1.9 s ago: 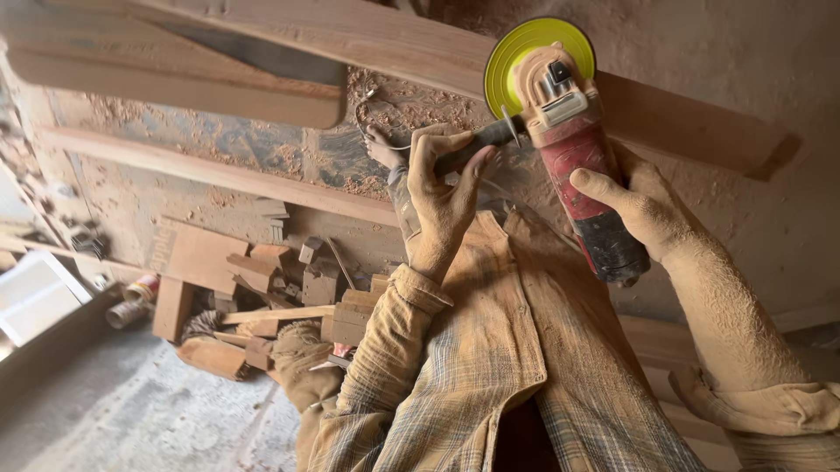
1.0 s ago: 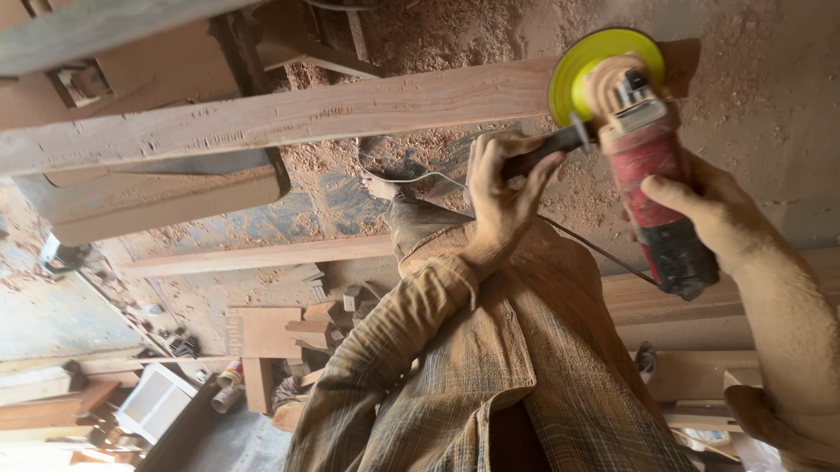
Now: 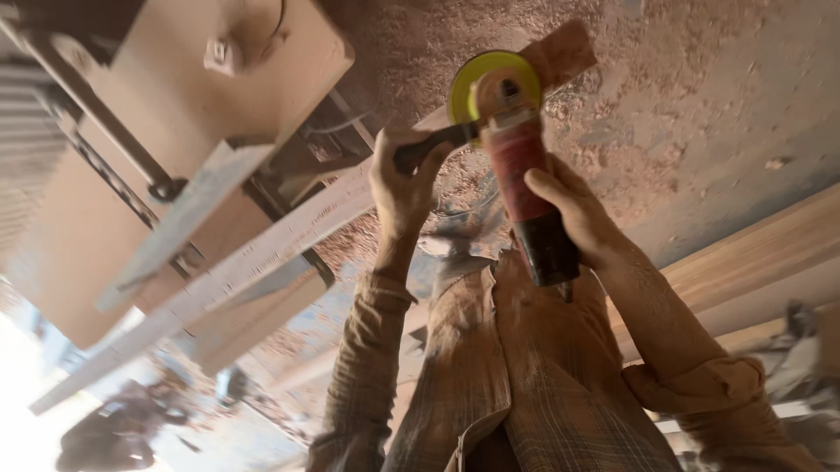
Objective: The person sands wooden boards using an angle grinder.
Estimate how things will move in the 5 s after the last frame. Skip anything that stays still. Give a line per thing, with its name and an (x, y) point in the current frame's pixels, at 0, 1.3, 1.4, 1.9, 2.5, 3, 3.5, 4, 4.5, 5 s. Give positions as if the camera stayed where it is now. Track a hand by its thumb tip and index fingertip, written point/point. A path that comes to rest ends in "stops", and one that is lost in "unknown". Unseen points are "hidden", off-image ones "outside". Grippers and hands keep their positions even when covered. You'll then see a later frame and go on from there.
red angle grinder with yellow disc: (518, 163) (395, 172) (407, 150) (410, 152) (406, 144) (411, 146) (411, 147) (410, 152) (412, 160) (413, 163)
left hand: (450, 149)/(425, 137) (330, 145)/(308, 136) (329, 136)/(307, 130) (331, 126)/(311, 116) (329, 124)/(307, 116) (335, 125)/(314, 118) (335, 129)/(313, 123) (335, 137)/(315, 132) (339, 145)/(321, 145) (342, 154)/(324, 157)
right hand: (531, 172)/(512, 162) (401, 184)/(404, 173) (408, 178)/(408, 170) (415, 170)/(406, 163) (413, 161)/(399, 163) (418, 160)/(407, 171) (420, 162)/(410, 177) (419, 163)/(408, 178) (427, 177)/(502, 109) (419, 174)/(463, 157)

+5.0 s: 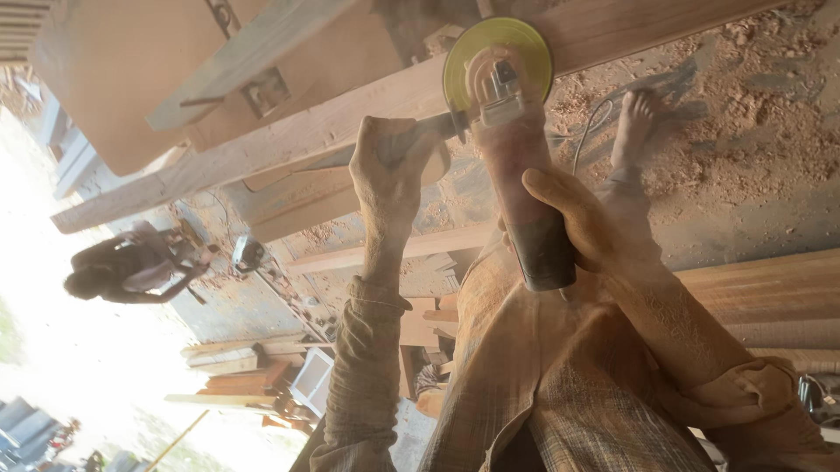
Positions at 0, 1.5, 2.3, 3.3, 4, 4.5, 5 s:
red angle grinder with yellow disc: (517, 155) (349, 208) (335, 177) (379, 133) (383, 143) (399, 137) (410, 130)
left hand: (432, 134)/(408, 133) (301, 244)/(289, 243) (308, 208)/(289, 221) (344, 177)/(332, 188) (344, 183)/(337, 195) (359, 179)/(349, 188) (364, 170)/(354, 180)
right hand: (530, 176)/(571, 148) (402, 248)/(397, 212) (363, 206)/(388, 176) (416, 162)/(423, 123) (415, 167)/(428, 136) (431, 162)/(438, 126) (451, 150)/(462, 125)

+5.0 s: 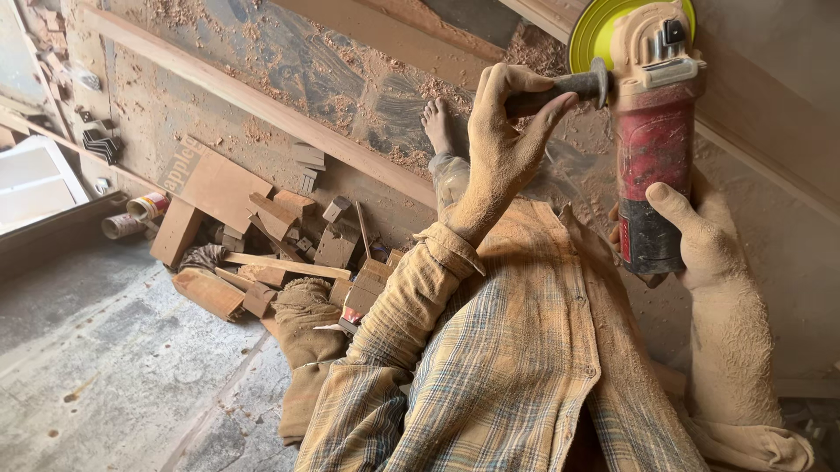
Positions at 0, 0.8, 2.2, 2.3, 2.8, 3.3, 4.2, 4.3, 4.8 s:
red angle grinder with yellow disc: (655, 131) (724, 167) outside outside outside outside (605, 57) (579, 46) (497, 8)
left hand: (571, 98)/(543, 86) (654, 131)/(624, 113) outside outside outside (791, 134)/(757, 109) (523, 18)/(491, 5) (498, 12)/outside outside
right hand: (656, 186)/(643, 163) (717, 226)/(699, 200) (822, 364)/(793, 339) (831, 365)/(800, 342) outside/(838, 274) (832, 235)/(804, 209) (610, 109)/(603, 99) (588, 100)/(585, 88) (508, 62)/(511, 48)

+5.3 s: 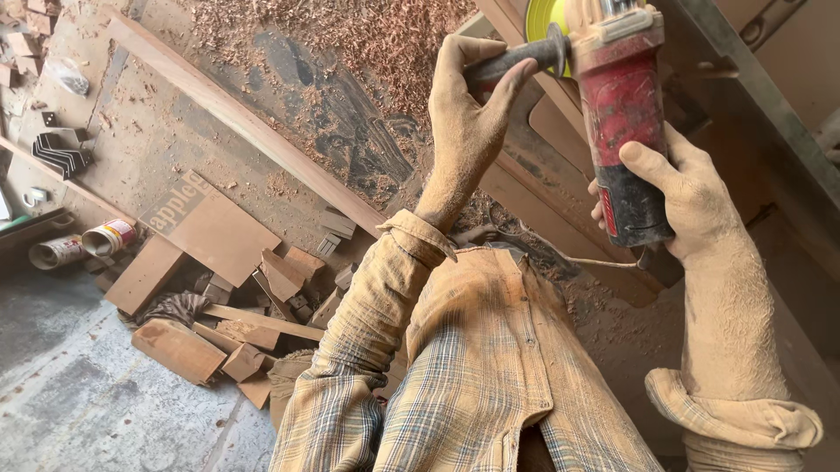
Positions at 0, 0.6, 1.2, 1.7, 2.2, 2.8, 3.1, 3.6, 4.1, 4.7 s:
red angle grinder with yellow disc: (619, 94) (582, 33) (663, 126) (741, 180) (729, 185) (592, 98) (532, 68) (492, 6) outside outside
left hand: (530, 66)/(496, 52) (467, 3)/outside (578, 89)/(544, 76) (664, 138)/(632, 121) (659, 146)/(624, 127) (503, 67)/(468, 50) (442, 33)/(412, 18) outside outside outside
right hand: (631, 144)/(613, 127) (593, 77)/(577, 62) (674, 173)/(647, 158) (749, 228)/(714, 212) (734, 227)/(704, 212) (601, 154)/(585, 143) (549, 121)/(539, 115) (512, 60)/(507, 62) outside outside

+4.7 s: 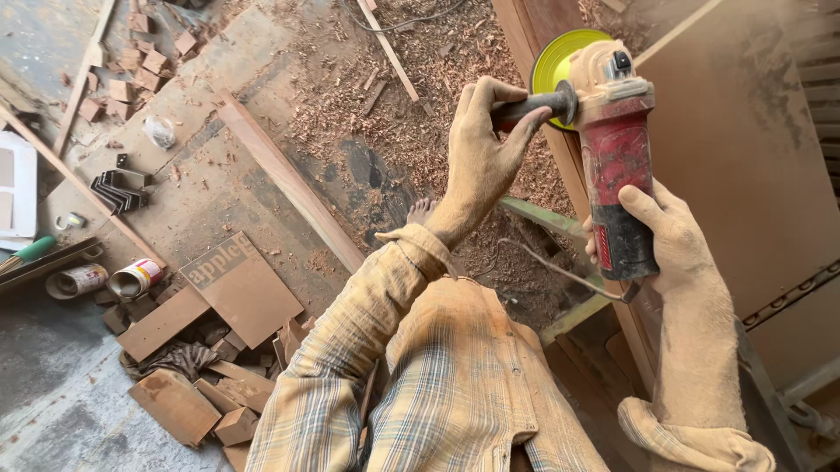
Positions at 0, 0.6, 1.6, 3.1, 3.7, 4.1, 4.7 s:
red angle grinder with yellow disc: (616, 149) (575, 224) (401, 90) (431, 123) (473, 194) (534, 273) (585, 289)
left hand: (543, 113)/(514, 97) (521, 176)/(497, 153) (329, 39)/(311, 12) (360, 71)/(349, 43) (416, 134)/(406, 106) (497, 229)/(482, 206) (568, 244)/(563, 226)
right hand: (627, 189)/(606, 185) (562, 272)/(562, 222) (398, 122)/(412, 115) (421, 153)/(434, 147) (468, 220)/(468, 201) (528, 308)/(521, 272) (572, 315)/(553, 295)

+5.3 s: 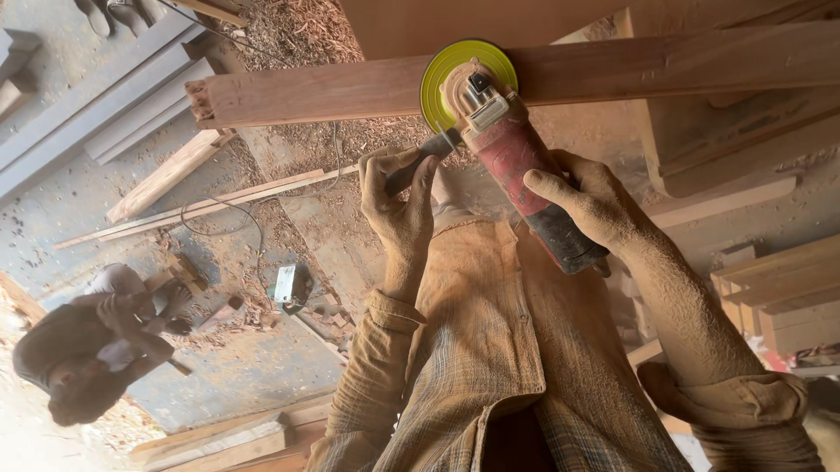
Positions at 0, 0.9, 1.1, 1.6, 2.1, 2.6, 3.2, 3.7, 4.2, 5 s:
red angle grinder with yellow disc: (509, 152) (535, 109) (547, 99) (586, 93) (769, 249) (756, 299) (781, 295) (747, 288) (695, 333) (637, 328)
long wide wooden board: (709, 63) (709, 63) (709, 63) (709, 63) outside outside outside outside (681, 26) (539, 107)
left hand: (435, 161)/(418, 161) (456, 94)/(438, 90) (466, 81)/(449, 76) (516, 32)/(505, 15) outside (480, 42)/outside (453, 87)/(458, 82) (467, 93)/(460, 50) (443, 155)/(447, 95) (220, 192)/(208, 131)
right hand: (532, 176)/(526, 170) (550, 139)/(550, 136) (559, 131)/(553, 134) (576, 128)/(573, 129) (705, 270)/(693, 228) (700, 314)/(694, 278) (729, 315)/(730, 278) (706, 307)/(692, 270) (662, 341)/(665, 304) (678, 347)/(679, 305)

